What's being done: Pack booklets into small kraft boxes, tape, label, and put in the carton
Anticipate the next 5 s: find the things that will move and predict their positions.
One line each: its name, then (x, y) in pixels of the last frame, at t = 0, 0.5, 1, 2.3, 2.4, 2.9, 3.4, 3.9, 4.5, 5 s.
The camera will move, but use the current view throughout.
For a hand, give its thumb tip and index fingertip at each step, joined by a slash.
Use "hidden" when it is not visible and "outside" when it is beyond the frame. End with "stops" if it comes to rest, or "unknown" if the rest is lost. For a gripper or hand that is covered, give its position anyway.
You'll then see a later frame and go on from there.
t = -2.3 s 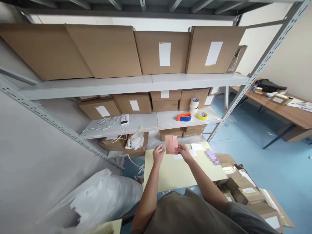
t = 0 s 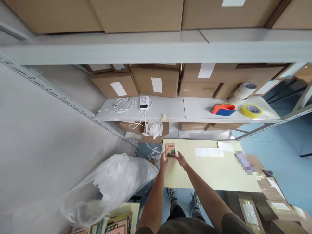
orange and blue tape dispenser: (224, 110) (224, 110) (224, 110) (220, 157) (222, 164) (232, 173) (236, 176) stops
left hand: (170, 157)/(166, 151) (189, 147)/(185, 140) (221, 137)/(216, 128) (194, 156)/(193, 150) (191, 159)/(191, 153) (197, 168)/(194, 161) (176, 174)/(170, 166) (109, 202)/(104, 197) (107, 185)/(104, 180) (103, 213)/(104, 202)
right hand: (175, 156)/(175, 152) (208, 156)/(207, 148) (235, 128)/(234, 118) (225, 164)/(222, 161) (228, 171)/(224, 168) (237, 178)/(235, 172) (202, 163)/(199, 154) (131, 186)/(128, 175) (122, 184)/(118, 176) (100, 191)/(103, 188)

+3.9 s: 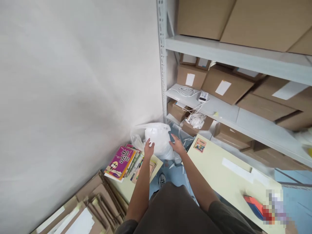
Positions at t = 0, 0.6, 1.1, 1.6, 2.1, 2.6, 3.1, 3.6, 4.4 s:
white foam wrapping sheet: hidden hidden hidden (149, 139) (187, 142) (213, 165) (214, 166) (217, 172) (210, 170)
left hand: (154, 142)/(150, 138) (150, 135)/(148, 131) (148, 146)/(150, 141) unknown
right hand: (170, 142)/(170, 135) (160, 139)/(159, 134) (149, 133)/(150, 134) (152, 135)/(151, 134) (205, 141)/(203, 143) (229, 174)/(228, 168) (231, 175)/(231, 178) (240, 177)/(239, 179) (217, 180)/(224, 171)

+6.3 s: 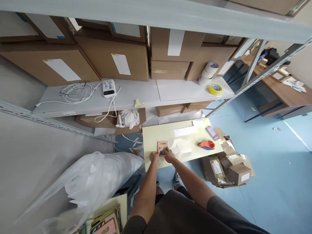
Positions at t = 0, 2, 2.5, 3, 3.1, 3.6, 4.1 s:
small pink booklet: (162, 148) (169, 148) (178, 144) (171, 146) (165, 145) (149, 139) (155, 141)
white foam wrapping sheet: (175, 148) (169, 148) (177, 143) (171, 146) (164, 145) (149, 138) (155, 140)
left hand: (159, 153)/(159, 153) (168, 150)/(167, 149) (183, 148)/(180, 144) (168, 148)/(167, 145) (161, 146)/(159, 143) (147, 144)/(145, 139) unknown
right hand: (166, 157)/(162, 150) (171, 148)/(170, 149) (185, 146)/(184, 145) (177, 146)/(175, 145) (171, 143)/(168, 144) (155, 140)/(154, 136) (157, 150)/(153, 142)

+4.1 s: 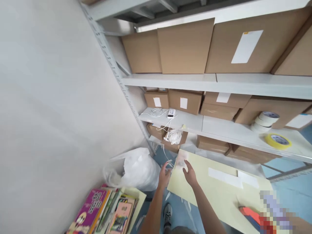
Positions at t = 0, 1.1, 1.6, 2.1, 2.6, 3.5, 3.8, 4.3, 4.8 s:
small kraft box with white labels: hidden outside outside outside outside outside (166, 202) (191, 165) (202, 171)
right hand: (184, 169)/(183, 161) outside outside outside outside outside/(162, 218) (202, 215)/(200, 198) (218, 184)/(219, 178) (223, 191)/(224, 185)

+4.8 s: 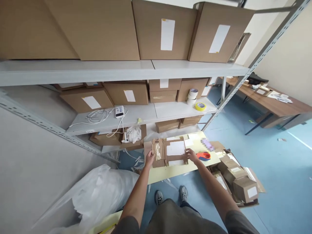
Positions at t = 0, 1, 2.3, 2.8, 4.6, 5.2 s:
orange and blue tape dispenser: (203, 156) (203, 156) (203, 156) (203, 156) hidden (197, 151)
small kraft box with white labels: (169, 151) (178, 152) (174, 153) (175, 154) (178, 154) (181, 154)

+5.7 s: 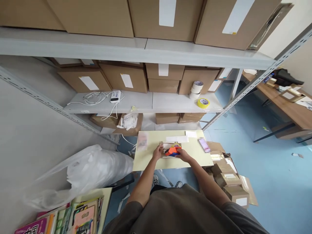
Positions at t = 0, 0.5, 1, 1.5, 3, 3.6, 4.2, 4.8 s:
orange and blue tape dispenser: (173, 151) (173, 151) (173, 151) (173, 151) (181, 148) (188, 147) (189, 148) (191, 145)
left hand: (163, 148)/(164, 147) (167, 139)/(168, 146) (167, 142)/(166, 141) (164, 142)/(163, 141) unknown
right hand: (175, 156)/(175, 154) (175, 155)/(176, 154) (176, 155)/(175, 152) (175, 153)/(173, 149) (179, 148)/(183, 149) (185, 148)/(189, 148) (187, 147)/(189, 147) (181, 146)/(183, 143)

